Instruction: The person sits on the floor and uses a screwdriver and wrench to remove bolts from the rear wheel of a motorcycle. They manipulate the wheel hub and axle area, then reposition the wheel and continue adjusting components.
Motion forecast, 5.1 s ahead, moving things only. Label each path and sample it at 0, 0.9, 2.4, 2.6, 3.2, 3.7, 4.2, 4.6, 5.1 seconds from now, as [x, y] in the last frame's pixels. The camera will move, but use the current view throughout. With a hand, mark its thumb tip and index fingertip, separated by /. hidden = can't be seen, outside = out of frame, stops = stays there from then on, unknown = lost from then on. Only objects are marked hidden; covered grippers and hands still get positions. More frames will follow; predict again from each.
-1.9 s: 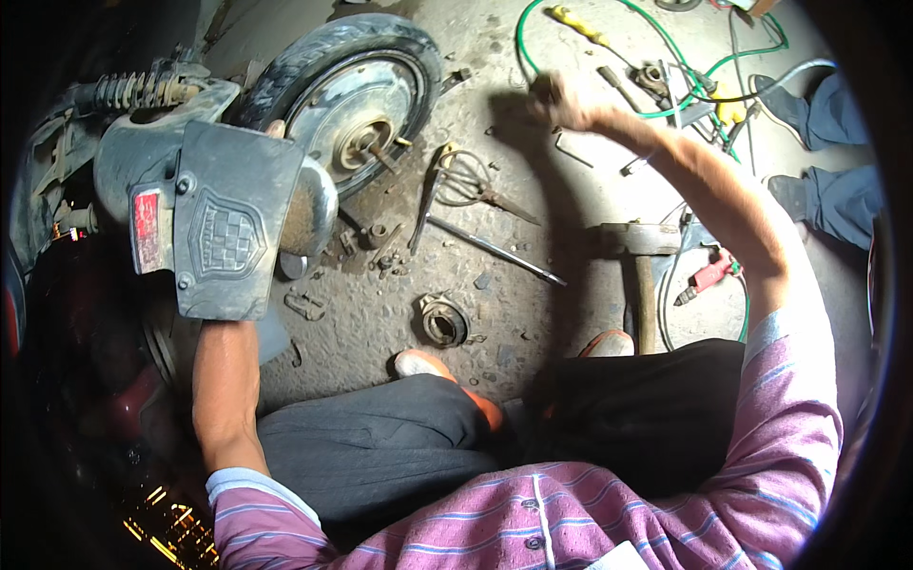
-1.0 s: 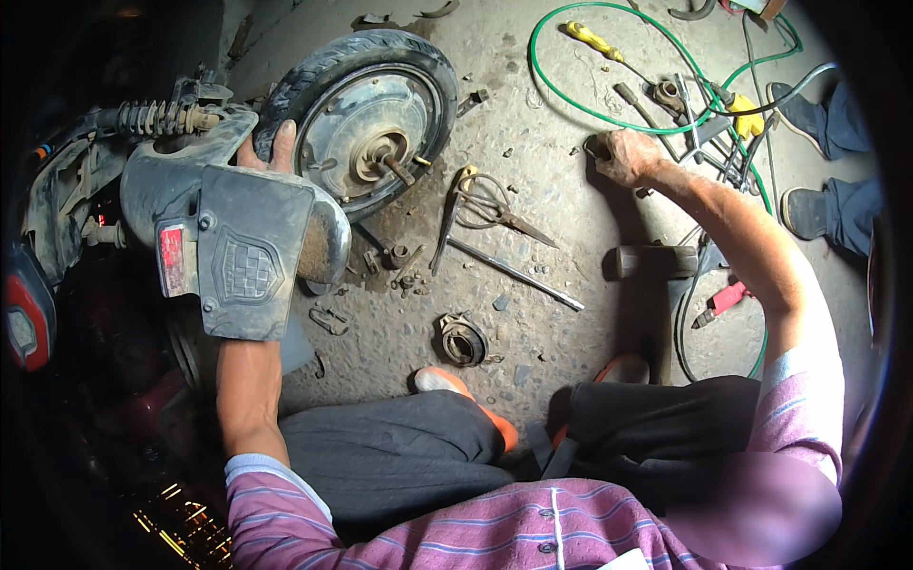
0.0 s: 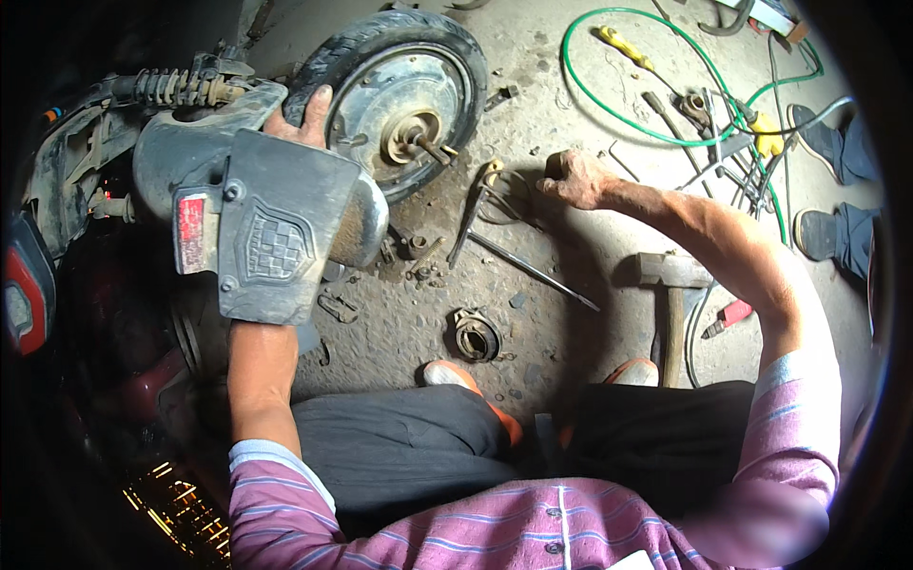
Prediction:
scooter rear wheel with black tire: [391, 111] [396, 112] [397, 106] [397, 105] [397, 100] [399, 76] [385, 66] [406, 66] [431, 68]
wooden-handled sledge hammer: [675, 292] [669, 308] [703, 331] [729, 350] [742, 361] hidden hidden hidden hidden
left hand: [328, 90]/[279, 89] [326, 100]/[280, 89] [318, 98]/[259, 88] [319, 101]/[261, 94] [337, 95]/[280, 92] [343, 92]/[287, 86] [362, 86]/[308, 74] [367, 90]/[320, 74] [357, 130]/[314, 110]
right hand: [542, 182]/[556, 179] [650, 284]/[655, 278] [686, 370]/[695, 369] [707, 382]/[708, 387] [702, 389]/[711, 370] [521, 61]/outside [433, 174]/[440, 149] [396, 60]/[402, 24] [357, 82]/[362, 59]

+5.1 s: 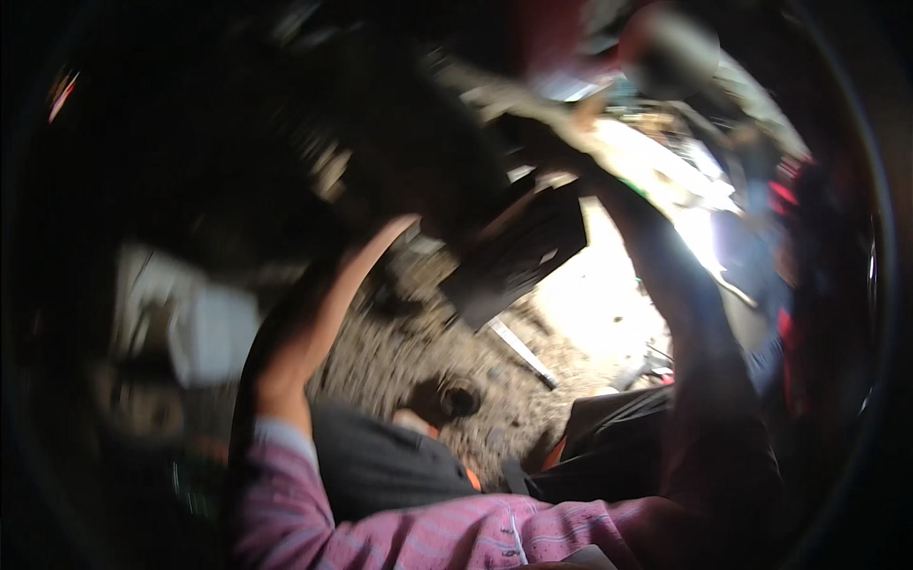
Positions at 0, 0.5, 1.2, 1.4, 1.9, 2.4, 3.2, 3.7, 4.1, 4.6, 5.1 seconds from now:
scooter rear wheel with black tire: [534, 174] [539, 182] [516, 217] [520, 207] hidden hidden [509, 178] [529, 186] [510, 189] [448, 186] [476, 181]
dark blue-handled screwdriver: hidden hidden hidden hidden hidden hidden [534, 308] [578, 271] [572, 297] [577, 277] [578, 190]
left hand: [447, 184]/[417, 143] [426, 231]/[402, 201] [398, 252]/[375, 225] [353, 269]/[323, 255] [351, 284]/[329, 287] [318, 263]/[298, 261] [504, 285]/[500, 283] [526, 195]/[538, 152] [497, 178]/[509, 136] [391, 187]/[352, 156] [428, 200]/[393, 164]
right hand: [496, 155]/[497, 138] [475, 130]/[485, 130] [470, 138]/[481, 98] [471, 142]/[478, 104] [490, 151]/[490, 120] [494, 141]/[499, 116] [551, 331]/[533, 308] [588, 290]/[574, 273] [589, 316]/[572, 301] [592, 296]/[575, 281] [595, 212]/[597, 184]

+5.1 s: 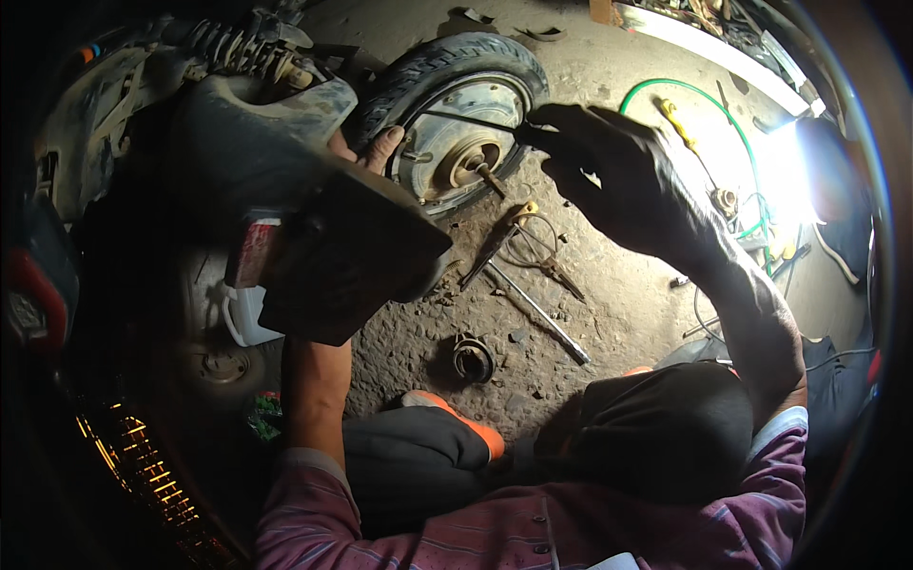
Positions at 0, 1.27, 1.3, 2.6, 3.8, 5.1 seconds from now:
scooter rear wheel with black tire: [454, 125] [457, 102] [458, 101] [460, 101] [469, 109] [399, 195]
dark blue-handled screwdriver: [506, 130] [457, 124] [459, 122] [455, 136] hidden hidden
left hand: [386, 167]/[342, 141] [407, 171]/[370, 142] [407, 170]/[370, 142] [421, 166]/[392, 139] [415, 174]/[392, 153] [395, 335]/[389, 329]
right hand: [552, 156]/[534, 114] [470, 160]/[472, 151] [467, 157]/[470, 153] [462, 177]/[466, 175] [482, 181]/[483, 168] [564, 176]/[581, 182]

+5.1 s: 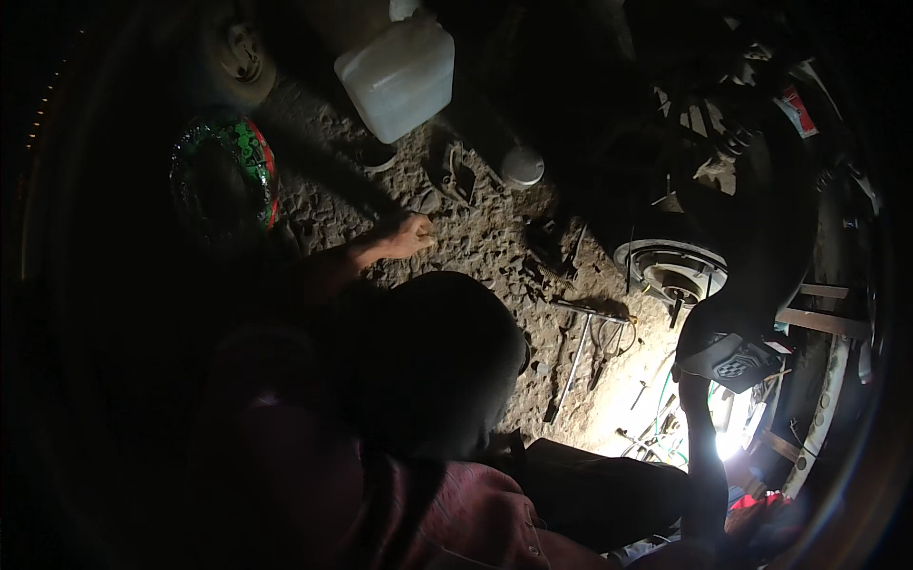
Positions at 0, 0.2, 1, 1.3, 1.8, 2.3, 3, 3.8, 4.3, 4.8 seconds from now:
dark blue-handled screwdriver: hidden hidden [697, 332] [692, 329] [674, 338] [669, 333] [656, 337] [687, 438] [571, 504] [461, 480]
left hand: [431, 243]/[423, 227] [390, 232]/[387, 223] [285, 274]/[265, 276] [274, 283]/[266, 281] [286, 301]/[278, 300] [299, 297]/[291, 293] [340, 277]/[336, 268] [647, 335]/[660, 316] [623, 276]/[648, 270] [662, 291]/[687, 285]
right hand: [683, 350]/[682, 360] [681, 353]/[682, 362] [681, 356]/[681, 366] [677, 355]/[679, 361] [663, 363]/[668, 367] [657, 355]/[661, 360] [649, 359]/[654, 364] [681, 443]/[677, 440] [556, 510]/[550, 519] [447, 484]/[443, 486]

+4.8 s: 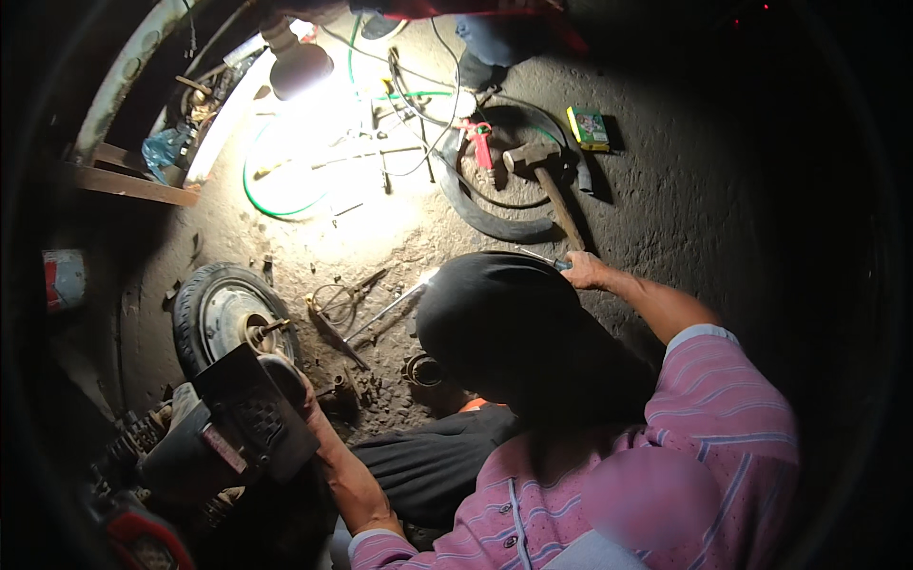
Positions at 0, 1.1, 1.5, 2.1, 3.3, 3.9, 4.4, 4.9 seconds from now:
scooter rear wheel with black tire: [235, 325] [235, 325] [235, 325] [235, 325] [235, 325] [238, 348] stops
dark blue-handled screwdriver: [551, 261] [488, 230] [490, 229] [386, 255] [228, 240] [162, 325] [173, 323] [173, 320]
pale yellow-handled screwdriver: [322, 321] [322, 321] [318, 312] [313, 304] [225, 255] [215, 263] [203, 272] [196, 296]
left hand: [279, 364]/[255, 362] [302, 361]/[290, 353] [320, 311]/[316, 318] [324, 294]/[316, 293] [232, 229]/[248, 231] [196, 333]/[158, 336] [198, 339]/[185, 341] [198, 338]/[187, 338]
right hand: [562, 276]/[568, 267] [499, 238]/[506, 231] [499, 237]/[505, 227] [392, 279]/[396, 272] [282, 245]/[276, 244] [248, 230]/[227, 241] [216, 252]/[209, 255] [219, 290]/[214, 292]

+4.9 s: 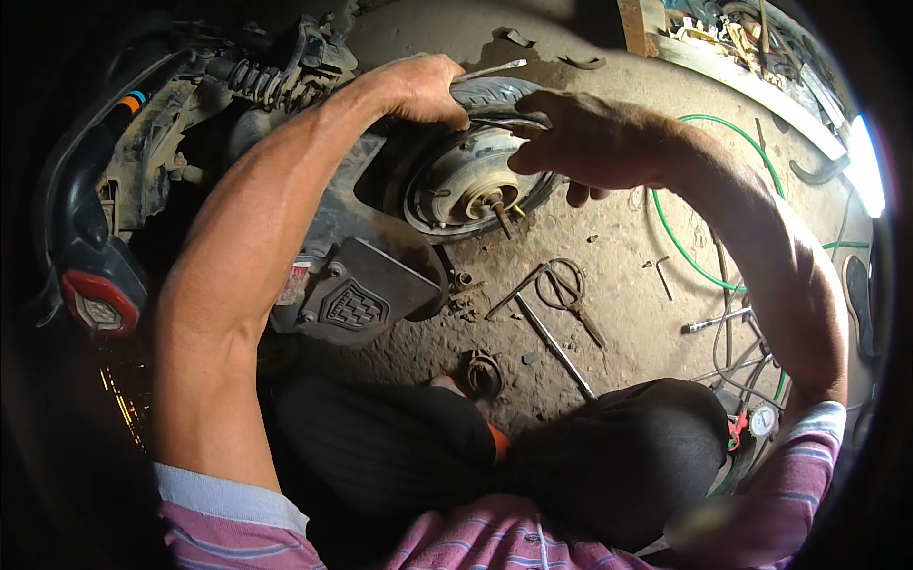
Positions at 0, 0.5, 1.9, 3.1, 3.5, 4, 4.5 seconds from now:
dark blue-handled screwdriver: [471, 76] [476, 82] [481, 96] [472, 95] [480, 91] [389, 96] [521, 270]
pale yellow-handled screwdriver: [511, 125] [514, 176] [494, 190] [501, 197] [503, 190] [511, 189] [511, 192]
left hand: [458, 123]/[457, 98] [456, 134]/[458, 100] [461, 152]/[442, 107] [457, 154]/[447, 105] [463, 152]/[449, 100] [513, 30]/[483, 41] [523, 231]/[508, 267]
right hand: [530, 171]/[528, 146] [537, 224]/[534, 186] [470, 233]/[483, 243] [497, 240]/[516, 225] [499, 224]/[518, 215] [507, 233]/[528, 217] [534, 225]/[524, 217]

